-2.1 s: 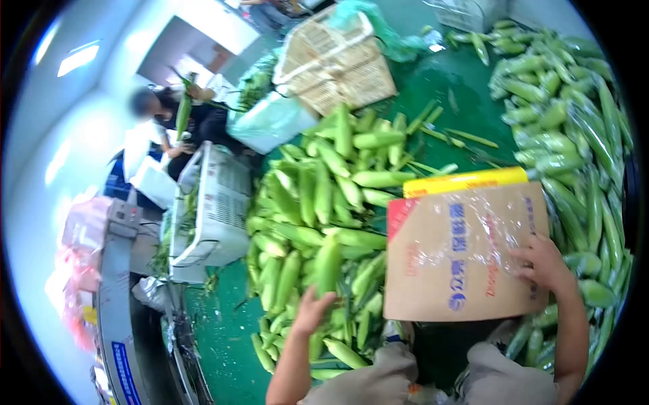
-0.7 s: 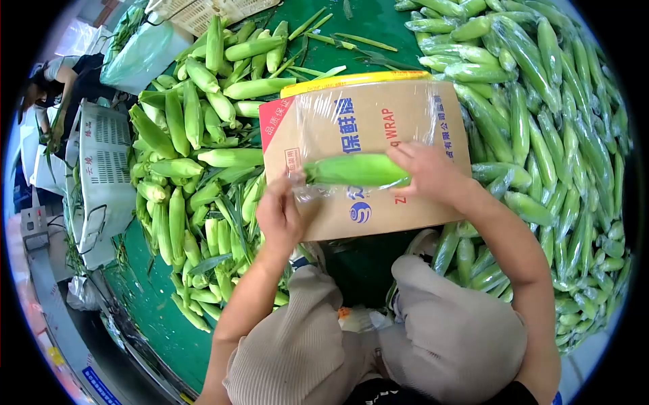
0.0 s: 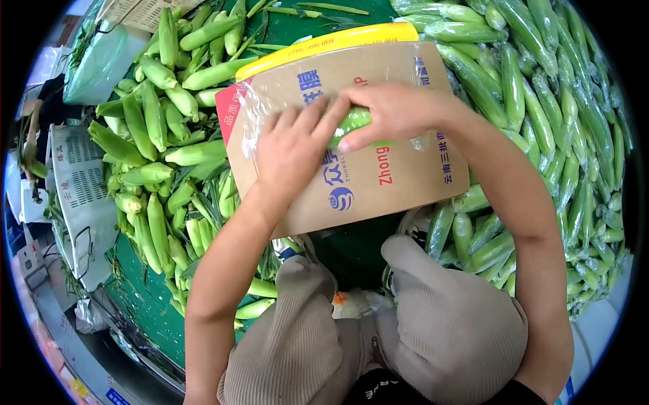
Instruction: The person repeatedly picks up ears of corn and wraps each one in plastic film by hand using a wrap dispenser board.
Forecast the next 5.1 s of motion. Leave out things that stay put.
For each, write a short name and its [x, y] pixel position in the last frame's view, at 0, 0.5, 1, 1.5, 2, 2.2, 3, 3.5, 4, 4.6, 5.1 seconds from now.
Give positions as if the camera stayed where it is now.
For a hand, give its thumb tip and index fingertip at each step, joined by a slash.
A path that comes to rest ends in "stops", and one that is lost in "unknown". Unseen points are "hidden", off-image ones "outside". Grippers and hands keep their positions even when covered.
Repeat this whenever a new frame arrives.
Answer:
green ear of corn: [335, 127] [363, 207] [353, 299] [353, 254] hidden hidden hidden hidden hidden hidden hidden
green ear of corn: hidden hidden hidden hidden [205, 157] [178, 152] [327, 112] [336, 175] [326, 97] [360, 290] [375, 223]
left hand: [321, 143]/[340, 98] [334, 232]/[356, 184] [334, 316]/[360, 289] [363, 269]/[317, 169] [190, 168]/[188, 151] [193, 187]/[168, 162] [298, 186]/[267, 141] [319, 197]/[308, 172] [317, 108]/[338, 67] [338, 312]/[346, 287] [330, 268]/[328, 234]
right hand: [349, 131]/[344, 105] [326, 163]/[297, 120] [391, 304]/[370, 272] [363, 290]/[345, 194] [496, 179]/[488, 138] [433, 173]/[415, 149] [368, 137]/[369, 94] [381, 196]/[375, 153] [343, 114]/[343, 71] [331, 178]/[306, 135] [432, 154]/[418, 156]

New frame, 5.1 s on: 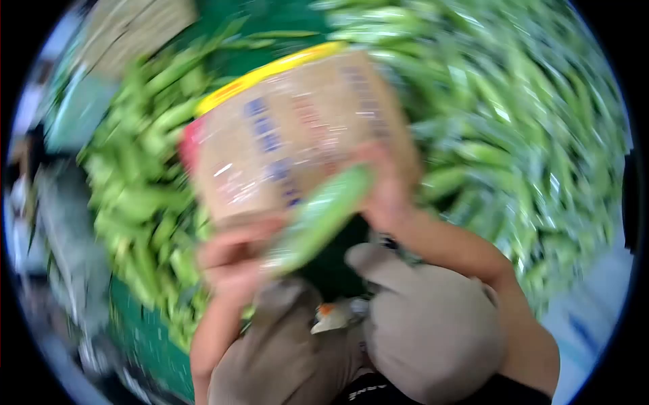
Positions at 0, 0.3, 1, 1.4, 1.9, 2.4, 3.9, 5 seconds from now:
green ear of corn: [317, 220] [333, 208] hidden hidden hidden hidden hidden hidden
green ear of corn: [150, 198] [150, 198] [151, 202] [290, 126] [292, 128] [273, 125] [315, 176] [189, 326]
left hand: [276, 261]/[269, 231] [349, 249]/[361, 245] [140, 195]/[148, 186] [279, 150]/[276, 109] [276, 151]/[278, 108] [246, 194]/[217, 162] [299, 206]/[295, 161] [194, 349]/[162, 306]
right hand: [368, 150]/[356, 155] [340, 168]/[300, 187] [405, 170]/[387, 132] [380, 137]/[378, 131] [386, 127]/[384, 118] [311, 134]/[302, 96] [271, 156]/[243, 131] [273, 371]/[172, 359]

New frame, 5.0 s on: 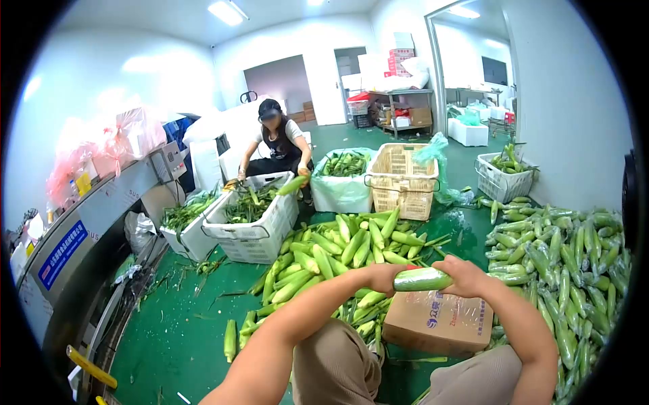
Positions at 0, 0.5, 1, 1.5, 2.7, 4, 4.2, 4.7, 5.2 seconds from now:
green ear of corn: [423, 279] [462, 251] [470, 258] hidden hidden hidden hidden hidden hidden
green ear of corn: hidden hidden hidden hidden [304, 340] [460, 292] [457, 291] [452, 290] [445, 290]
left hand: [390, 297]/[407, 276] [443, 291]/[441, 278] [404, 319]/[421, 291] [408, 327]/[421, 313] [308, 355]/[301, 350] [450, 299]/[457, 285] [447, 297]/[454, 285] [444, 293]/[451, 283] [418, 303]/[417, 287]
right hand: [441, 295]/[435, 267] [467, 237]/[452, 233] [461, 269]/[472, 241] unknown

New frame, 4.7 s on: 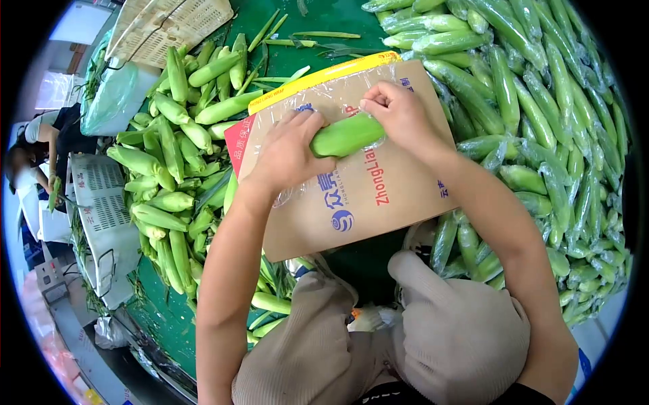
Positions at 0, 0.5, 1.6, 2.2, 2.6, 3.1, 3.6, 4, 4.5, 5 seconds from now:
green ear of corn: [340, 138] [323, 140] [310, 130] [362, 204] [358, 299] [295, 236] hidden hidden hidden hidden
green ear of corn: hidden hidden hidden [170, 194] [170, 194] [170, 194] [170, 194] [177, 189] [346, 124] [337, 130]
left hand: [326, 160]/[326, 126] [290, 201]/[268, 170] [304, 149]/[305, 120] [345, 237]/[353, 201] [340, 327]/[360, 295] [236, 206]/[255, 186] [195, 185]/[174, 195] [194, 179]/[167, 205] [328, 153]/[319, 103] [355, 152]/[359, 101]
right hand: [360, 108]/[366, 106] [356, 154]/[349, 112] [334, 146]/[308, 106] [330, 161]/[307, 135] [378, 295]/[356, 267] [327, 276]/[315, 219] [425, 165]/[416, 142] [368, 243]/[359, 227] [427, 151]/[417, 131] [386, 112]/[385, 95]

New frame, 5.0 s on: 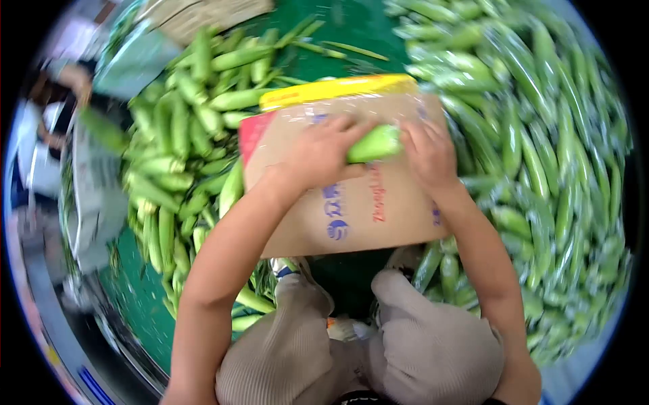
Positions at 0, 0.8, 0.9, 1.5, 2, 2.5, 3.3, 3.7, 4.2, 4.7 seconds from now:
green ear of corn: [357, 146] [326, 185] [322, 206] [300, 141] [344, 211] [328, 306] [341, 191] hidden hidden hidden
green ear of corn: [231, 188] [231, 188] [231, 188] [231, 188] [231, 188] [231, 188] [231, 188] [241, 167] [338, 139] [364, 147]
left hand: [366, 169]/[380, 123] [267, 197]/[259, 188] [306, 211]/[300, 202] [332, 163]/[336, 127] [331, 226]/[335, 191] [329, 317]/[347, 290] [361, 261]/[374, 247] [245, 194]/[233, 161] [314, 175]/[308, 122] [346, 171]/[361, 127]
right hand: [400, 138]/[404, 122] [384, 205]/[378, 162] [371, 225]/[363, 181] [350, 158]/[345, 108] [335, 167]/[310, 149] [366, 329]/[349, 280] [382, 198]/[355, 185] [425, 201]/[425, 156] [414, 178]/[412, 161] [428, 169]/[426, 155]

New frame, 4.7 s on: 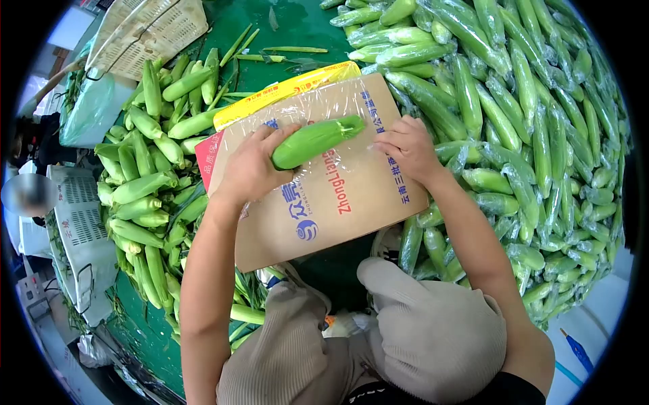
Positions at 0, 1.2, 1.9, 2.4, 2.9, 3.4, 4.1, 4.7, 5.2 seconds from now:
green ear of corn: [307, 144] [302, 144] [282, 177] [284, 162] [338, 259] [308, 270] hidden hidden hidden
green ear of corn: hidden [132, 235] [132, 235] [132, 235] [132, 235] [132, 235] [128, 233] [297, 156] [294, 154]
left hand: [297, 171]/[301, 125] [262, 215]/[241, 198] [279, 201]/[250, 167] [284, 173]/[281, 141] [317, 290]/[325, 256] [268, 298]/[275, 265] [147, 226]/[135, 239] [274, 184]/[284, 139] [286, 176]/[297, 133]
right hand: [383, 149]/[377, 136] [332, 163]/[330, 123] [326, 184]/[310, 135] [312, 168]/[306, 140] [291, 192]/[267, 153] [350, 297]/[336, 262] [379, 174]/[381, 140] [388, 186]/[378, 162] [323, 148]/[323, 124]

